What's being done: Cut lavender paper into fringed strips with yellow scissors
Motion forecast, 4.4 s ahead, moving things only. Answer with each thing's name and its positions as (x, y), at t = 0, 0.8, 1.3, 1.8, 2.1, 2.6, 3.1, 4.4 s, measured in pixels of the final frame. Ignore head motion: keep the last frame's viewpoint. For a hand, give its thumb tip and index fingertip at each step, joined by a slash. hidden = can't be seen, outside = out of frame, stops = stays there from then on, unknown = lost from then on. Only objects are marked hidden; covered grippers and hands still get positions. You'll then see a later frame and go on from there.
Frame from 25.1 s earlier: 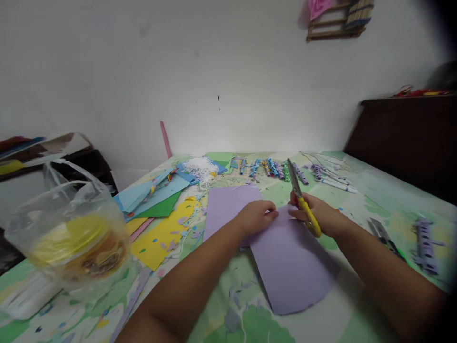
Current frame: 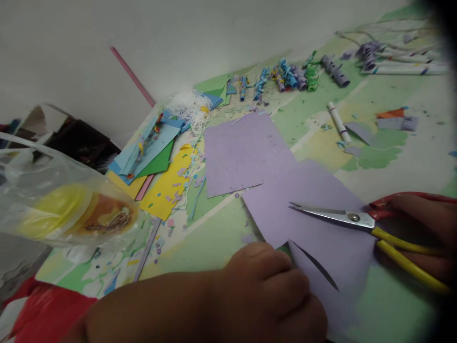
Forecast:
scissors with yellow and red handles: hidden (283, 175) (282, 174) (312, 146) (336, 167) (345, 178) (337, 182) (332, 197)
large lavender paper sheet: (314, 224) (343, 226) stops
small lavender paper strip: (321, 291) (342, 315) (295, 255) (263, 177) (262, 177) (274, 184) (266, 190) (276, 196)
left hand: (321, 313)/(303, 309) (333, 341)/(318, 332) (279, 246)/(291, 242) (264, 164)/(258, 166) (272, 159)/(269, 157) (275, 163)/(267, 168) (286, 169)/(277, 173) (290, 201)/(296, 209)

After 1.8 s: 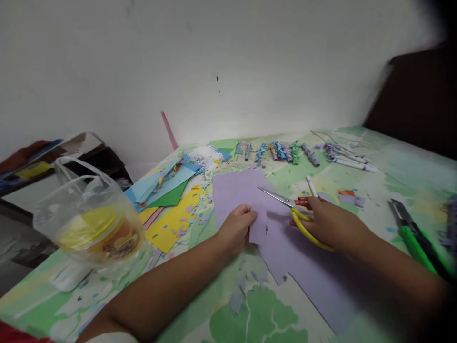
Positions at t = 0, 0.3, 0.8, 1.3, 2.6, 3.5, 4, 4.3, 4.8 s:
scissors with yellow and red handles: (294, 206) (312, 226) (319, 236) (314, 238) (310, 250) stops
small lavender paper strip: (258, 225) (258, 224) (266, 232) (259, 236) (267, 241) (267, 247) (268, 250) (268, 250) (267, 239)
left hand: (259, 214)/(255, 215) (265, 212)/(263, 210) (267, 215)/(261, 218) (274, 221)/(268, 223) (276, 247)/(280, 254) (280, 246)/(281, 253) (282, 241)/(278, 253) (282, 241)/(276, 253) (276, 240)/(274, 250)
right hand: (292, 214)/(300, 206) (311, 244)/(309, 223) (317, 256)/(317, 230) (314, 255)/(312, 233) (310, 268)/(308, 245) (310, 265)/(311, 250) (311, 259)/(313, 245) (311, 259)/(313, 246) (309, 263)/(311, 247)

